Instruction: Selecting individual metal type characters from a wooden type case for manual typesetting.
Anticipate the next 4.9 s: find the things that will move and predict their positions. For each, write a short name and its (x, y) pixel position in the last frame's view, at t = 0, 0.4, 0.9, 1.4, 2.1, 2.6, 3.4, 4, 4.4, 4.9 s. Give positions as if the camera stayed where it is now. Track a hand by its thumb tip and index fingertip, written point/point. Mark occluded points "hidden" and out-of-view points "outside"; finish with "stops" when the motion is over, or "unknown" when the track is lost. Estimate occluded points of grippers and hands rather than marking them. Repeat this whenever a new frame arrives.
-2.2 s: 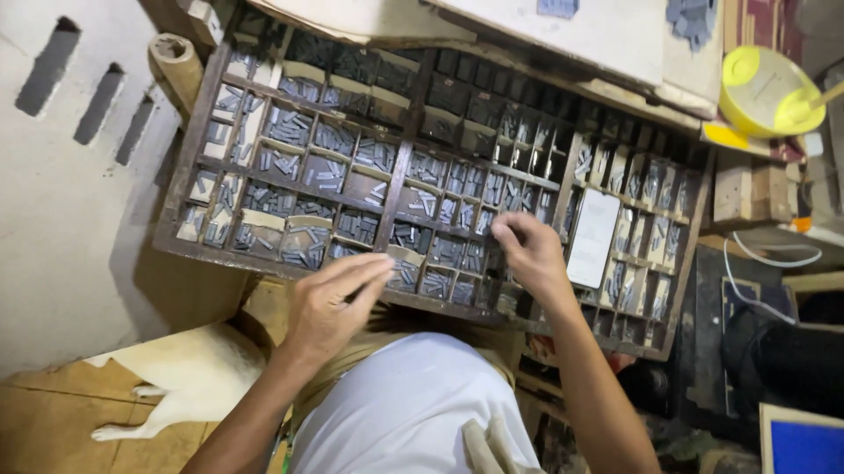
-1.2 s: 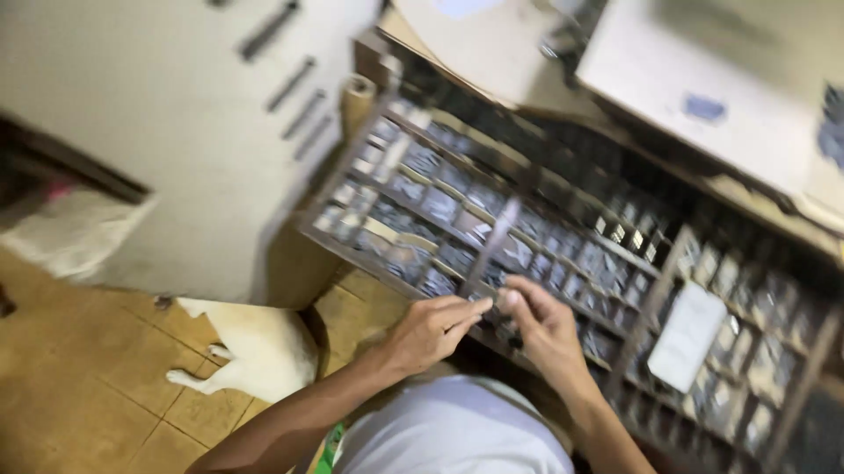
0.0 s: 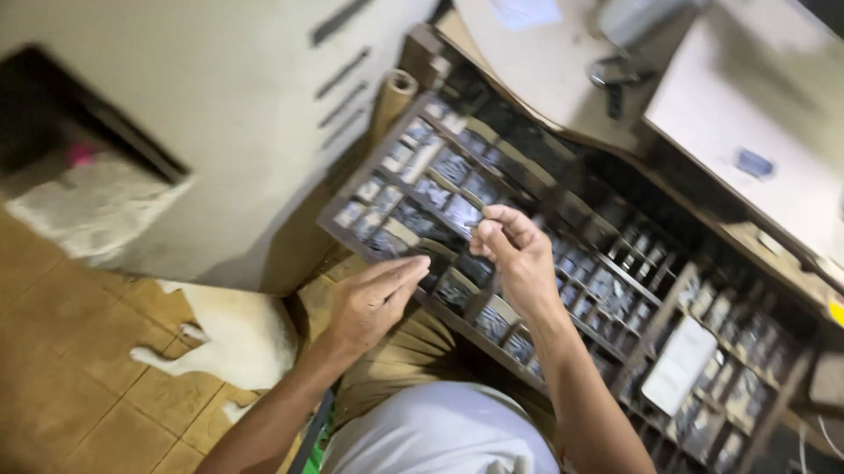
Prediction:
short row of metal type: hidden (507, 289) (538, 319) (539, 317) (546, 330) (545, 329) (545, 333) (678, 269) (781, 219) (780, 178)
single metal type piece: (472, 225) (546, 286) (569, 312) hidden hidden hidden hidden hidden hidden hidden
left hand: (424, 270)/(433, 262) (519, 293)/(537, 281) (559, 327)/(584, 310) (552, 325)/(570, 297) (559, 336)/(577, 312) (558, 337)/(576, 313) (549, 337)/(577, 319) (541, 328)/(581, 306) (709, 254)/(768, 211) (725, 172)/(768, 132)
right hand: (484, 224)/(482, 217) (563, 290)/(553, 285) (571, 317)/(562, 315) (577, 331)/(554, 325) (571, 352)/(561, 335) (569, 352)/(561, 332) (562, 348)/(559, 335) (568, 337)/(567, 334) (778, 236)/(788, 245) (804, 195)/(813, 184)

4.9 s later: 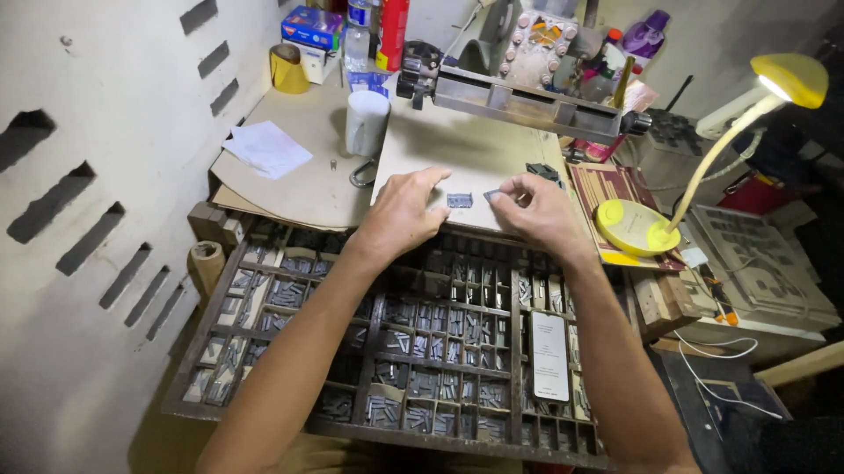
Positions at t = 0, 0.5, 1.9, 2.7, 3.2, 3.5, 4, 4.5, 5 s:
short row of metal type: (492, 196) (475, 199) (460, 202) (412, 204) stops
block of set metal type: (459, 200) (460, 199) (452, 201) (399, 201) (391, 199) stops
left hand: (444, 212)/(452, 178) (452, 203)/(462, 181) (446, 204)/(457, 180) (385, 207)/(405, 183) (379, 203)/(398, 168) (315, 274)/(306, 232) (288, 349)/(286, 333) (297, 363)/(294, 342) (296, 364)/(295, 343)
right hand: (494, 204)/(501, 194) (481, 208)/(464, 187) (465, 216)/(462, 202) (417, 213)/(414, 201) (425, 209)/(418, 192) (523, 340)/(519, 337) (575, 350)/(565, 341) (577, 354)/(567, 347) (594, 355)/(581, 347)

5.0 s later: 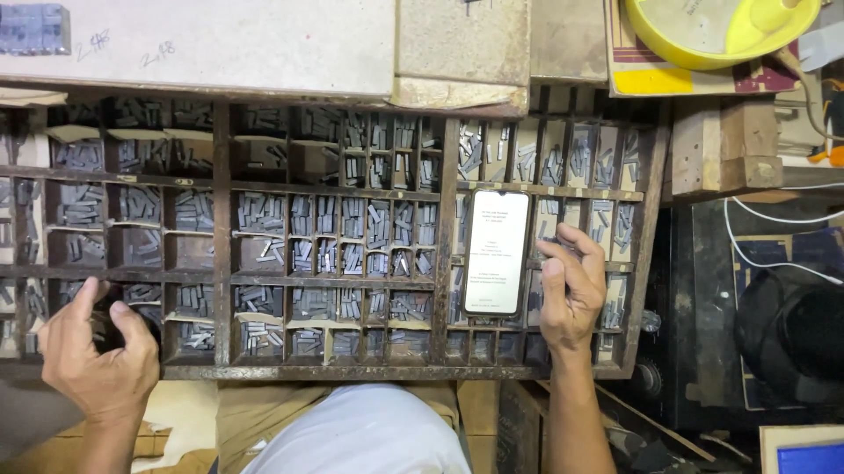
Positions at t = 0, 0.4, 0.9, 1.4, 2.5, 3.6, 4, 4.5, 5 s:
small bunch of metal type: hidden hidden hidden hidden hidden (309, 326) (191, 390) (95, 417) outside
left hand: (110, 307)/(93, 281) (107, 309)/(92, 286) (94, 326)/(83, 310) (132, 344)/(125, 363) (125, 345)/(123, 376) (182, 349)/(176, 346) (176, 426)/(136, 416) (112, 426)/(114, 415) (12, 444)/outside
right hand: (554, 264)/(541, 244) (561, 261)/(547, 244) (571, 248)/(558, 237) (377, 284)/(374, 272) (348, 276)/(357, 271) (317, 326)/(319, 313) (227, 376)/(230, 366) (46, 347)/(44, 340) (3, 341)/(17, 331)

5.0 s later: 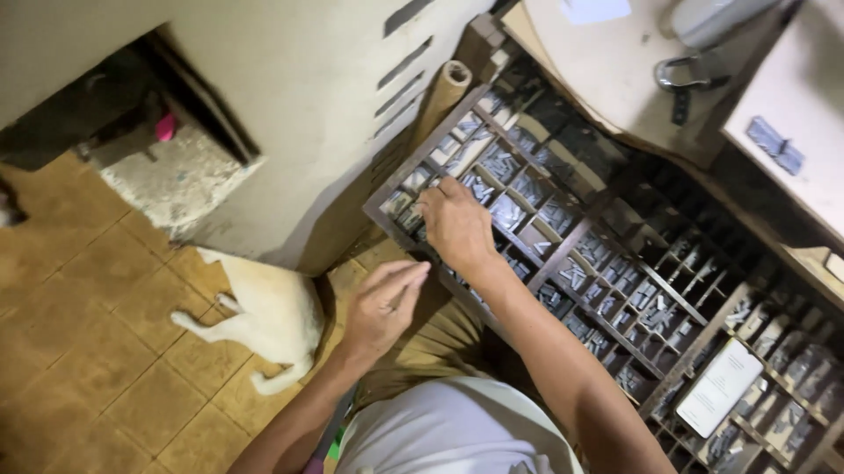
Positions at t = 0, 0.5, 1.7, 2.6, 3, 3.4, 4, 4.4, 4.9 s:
small bunch of metal type: (505, 287) (454, 256) (367, 249) (428, 220) (439, 202) stops
left hand: (422, 280)/(430, 269) (449, 265)/(454, 252) (368, 252)/(362, 236) (415, 233)/(431, 218) (430, 210)/(447, 203) stops
right hand: (422, 207)/(426, 206) (496, 271)/(498, 252) (420, 222)/(416, 213) (470, 200)/(458, 200) (510, 110)/(516, 108) (515, 98)/(522, 90) (546, 124)/(546, 118) (524, 97)/(531, 94) (544, 136)/(545, 137)

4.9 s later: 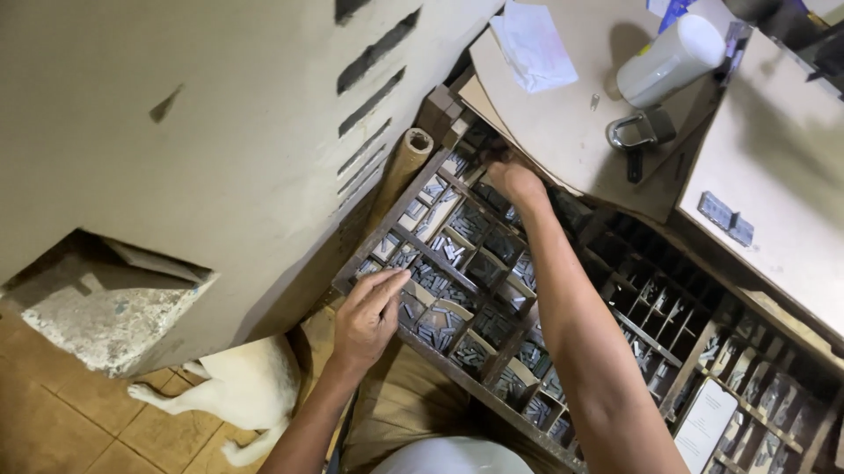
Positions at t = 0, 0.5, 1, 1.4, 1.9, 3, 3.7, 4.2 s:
small bunch of metal type: (404, 276) (402, 270) (503, 323) (531, 352) (483, 330) (448, 276) (428, 262) (429, 262)
single metal type piece: hidden (498, 211) (513, 310) (525, 337) (550, 363) hidden hidden hidden
left hand: (395, 285)/(410, 276) (403, 280)/(411, 271) (498, 325)/(510, 311) (517, 355)/(541, 345) (478, 335)/(491, 332) (445, 285)/(453, 265) (430, 268)/(430, 249) (431, 269)/(430, 252)
right hand: (506, 178)/(508, 179) (494, 212)/(499, 214) (527, 313)/(525, 302) (525, 341)/(521, 339) (565, 370)/(559, 340) (506, 235)/(507, 219) (496, 186)/(496, 181) (493, 181)/(492, 187)

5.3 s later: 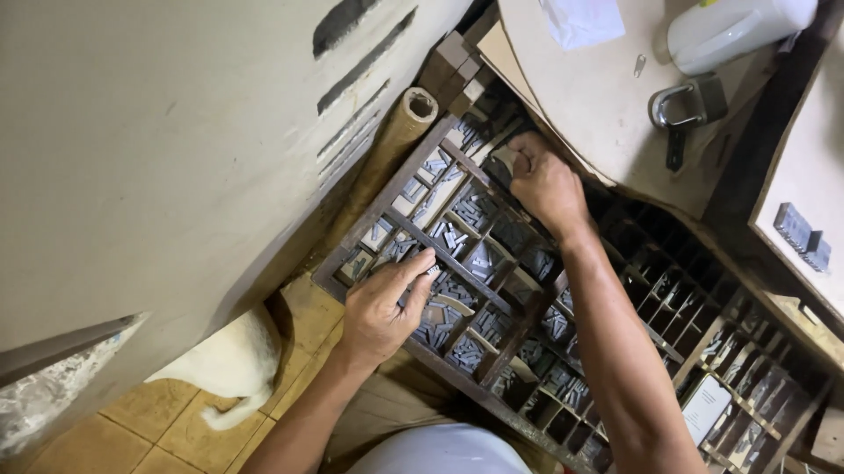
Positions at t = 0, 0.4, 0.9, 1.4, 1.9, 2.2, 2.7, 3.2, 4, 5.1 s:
small bunch of metal type: (433, 266) (430, 268) (438, 269) (432, 267) (438, 268) (436, 268) (433, 272) (436, 271) (434, 271) (527, 369)
left hand: (432, 275)/(437, 257) (430, 275)/(436, 260) (435, 273)/(441, 256) (435, 275)/(438, 261) (440, 272)/(444, 257) (437, 275)/(441, 258) (435, 275)/(440, 260) (436, 275)/(442, 260) (436, 276)/(439, 258) (520, 370)/(537, 347)
right hand: (509, 160)/(504, 151) (504, 158)/(506, 163) (503, 154)/(509, 157) (519, 171)/(517, 153) (511, 172)/(518, 160) (503, 156)/(513, 164) (490, 163)/(479, 159) (501, 170)/(492, 169) (502, 170)/(501, 151) (580, 421)/(580, 412)

